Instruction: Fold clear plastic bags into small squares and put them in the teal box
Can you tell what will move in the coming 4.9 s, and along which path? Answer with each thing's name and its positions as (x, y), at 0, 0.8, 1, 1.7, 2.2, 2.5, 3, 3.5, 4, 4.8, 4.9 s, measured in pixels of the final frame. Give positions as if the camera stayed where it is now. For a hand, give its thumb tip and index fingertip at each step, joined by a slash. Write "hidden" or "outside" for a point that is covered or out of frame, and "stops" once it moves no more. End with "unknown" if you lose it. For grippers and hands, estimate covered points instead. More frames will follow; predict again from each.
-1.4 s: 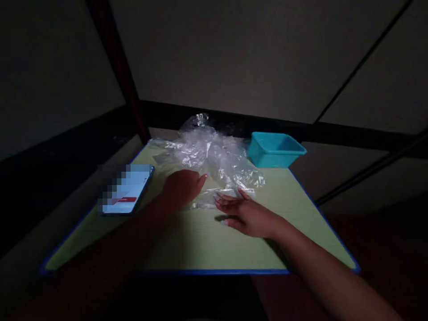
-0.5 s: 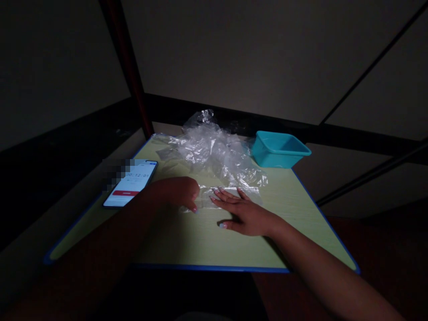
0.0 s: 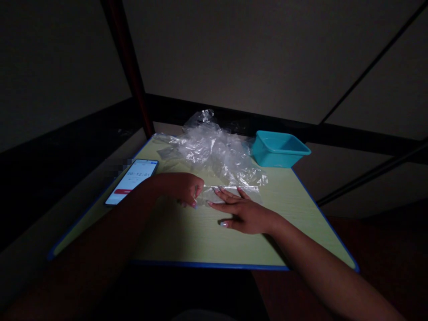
folded clear plastic bag: (215, 197) (217, 198) (224, 197) stops
left hand: (195, 207)/(195, 198) (225, 186)/(222, 181) (230, 205)/(233, 180) (225, 204)/(226, 183) (223, 201)/(220, 179) (223, 193)/(222, 174) (207, 161)/(211, 173) (196, 157)/(192, 170) (202, 159)/(193, 171) (200, 160)/(199, 171) (199, 160)/(199, 171)
right hand: (223, 225)/(210, 203) (223, 218)/(216, 188) (224, 214)/(222, 185) (223, 211)/(223, 185) (222, 212)/(223, 187) (233, 192)/(235, 175) (245, 178)/(242, 176) (259, 170)/(257, 173) (287, 168)/(284, 180) (292, 195)/(291, 184) (294, 196)/(291, 185)

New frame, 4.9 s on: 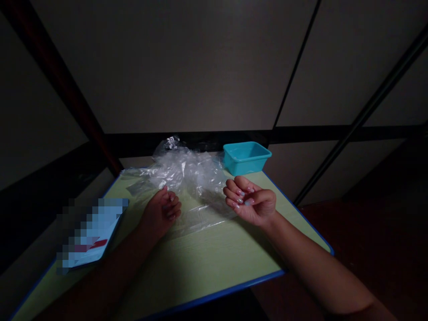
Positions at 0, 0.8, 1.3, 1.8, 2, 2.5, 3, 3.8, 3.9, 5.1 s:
left hand: (170, 188)/(169, 201) (169, 189)/(163, 204) (169, 188)/(164, 204) (175, 207)/(171, 199) (174, 211)/(171, 200) (175, 216)/(172, 202) (181, 212)/(179, 207) (190, 207)/(189, 206) (190, 205)/(191, 204) (206, 232)/(202, 230)
right hand: (251, 204)/(252, 192) (259, 172)/(256, 194) (257, 171)/(253, 191) (251, 174)/(248, 190) (250, 175)/(247, 191) (246, 176)/(243, 193) (243, 181)/(238, 196) (235, 188)/(230, 202) (227, 192)/(225, 204) (209, 232)/(208, 229)

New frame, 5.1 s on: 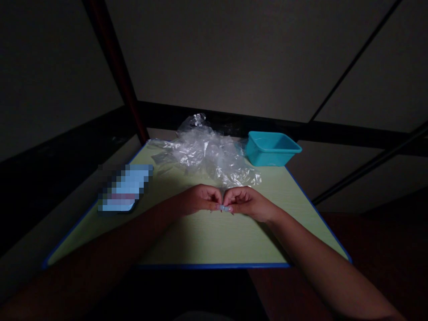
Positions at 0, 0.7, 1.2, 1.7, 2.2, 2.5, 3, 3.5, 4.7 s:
left hand: (224, 209)/(219, 207) (224, 212)/(219, 209) (225, 209)/(219, 206) (223, 208)/(217, 204) (222, 204)/(215, 202) (222, 205)/(215, 202) (225, 206)/(220, 200) (227, 206)/(220, 203) (225, 194)/(217, 207)
right hand: (227, 211)/(226, 208) (226, 212)/(227, 210) (226, 209)/(227, 206) (225, 208)/(228, 203) (225, 205)/(230, 202) (225, 205)/(230, 202) (224, 206)/(228, 203) (221, 208)/(227, 205) (222, 201)/(224, 208)

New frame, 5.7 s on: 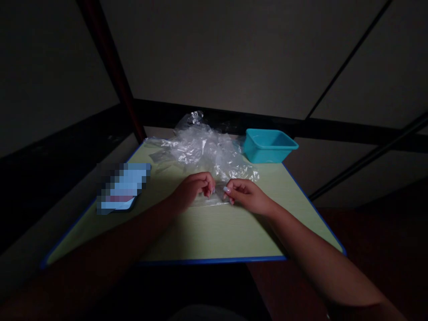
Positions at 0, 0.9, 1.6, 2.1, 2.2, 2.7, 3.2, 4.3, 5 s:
folded clear plastic bag: (218, 195) (220, 194) (220, 194) (220, 196) (220, 196) (218, 203) (210, 205) (210, 205) (219, 204)
left hand: (212, 185)/(210, 191) (217, 202)/(218, 183) (213, 196)/(218, 184) (210, 189)/(211, 180) (208, 186)/(206, 180) (207, 193)/(203, 190) (200, 176)/(192, 182) (205, 195)/(192, 190) (219, 204)/(210, 210)
right hand: (225, 190)/(227, 198) (221, 204)/(220, 182) (246, 181)/(244, 181) (246, 187)/(244, 187) (247, 189)/(244, 190) (244, 197)/(246, 199) (228, 195)/(229, 192) (232, 192)/(224, 187) (242, 200)/(245, 194)

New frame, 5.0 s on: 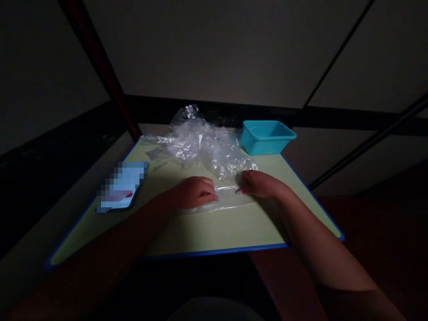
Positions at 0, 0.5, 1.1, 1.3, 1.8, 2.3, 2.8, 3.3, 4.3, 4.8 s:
folded clear plastic bag: (218, 198) (219, 198) (220, 197) (220, 196) (222, 196) (223, 195) (218, 195) (211, 199) (200, 203) (200, 203)
left hand: (218, 198)/(210, 204) (220, 205)/(214, 209) (219, 206)/(216, 210) (219, 207)/(217, 208) (220, 212)/(222, 210) (220, 213)/(224, 208) (211, 165)/(214, 186) (204, 156)/(214, 178) (203, 193)/(211, 184) (204, 193)/(203, 181)
right hand: (241, 192)/(244, 186) (240, 187)/(245, 189) (240, 182)/(244, 184) (242, 180)/(239, 177) (242, 169)/(238, 162) (238, 166)/(231, 156) (231, 172)/(224, 164) (225, 180)/(213, 174) (222, 195)/(211, 184) (214, 213)/(206, 184)

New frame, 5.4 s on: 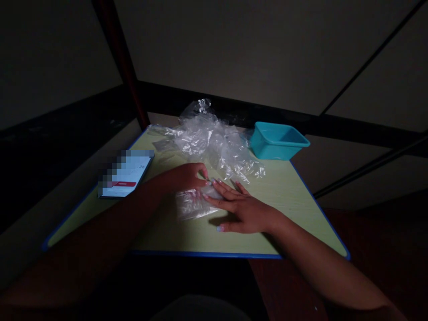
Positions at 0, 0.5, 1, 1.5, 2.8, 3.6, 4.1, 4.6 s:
left hand: (209, 186)/(207, 179) (208, 158)/(200, 169) (208, 162)/(205, 173) (207, 162)/(206, 174) (207, 151)/(199, 166) (201, 148)/(190, 169) (196, 144)/(193, 169) (198, 144)/(198, 168)
right hand: (219, 231)/(205, 198) (219, 239)/(203, 202) (215, 228)/(203, 189) (223, 223)/(212, 185) (236, 179)/(238, 176) (242, 171)/(240, 174) (242, 174)/(243, 178) (241, 175)/(240, 179)

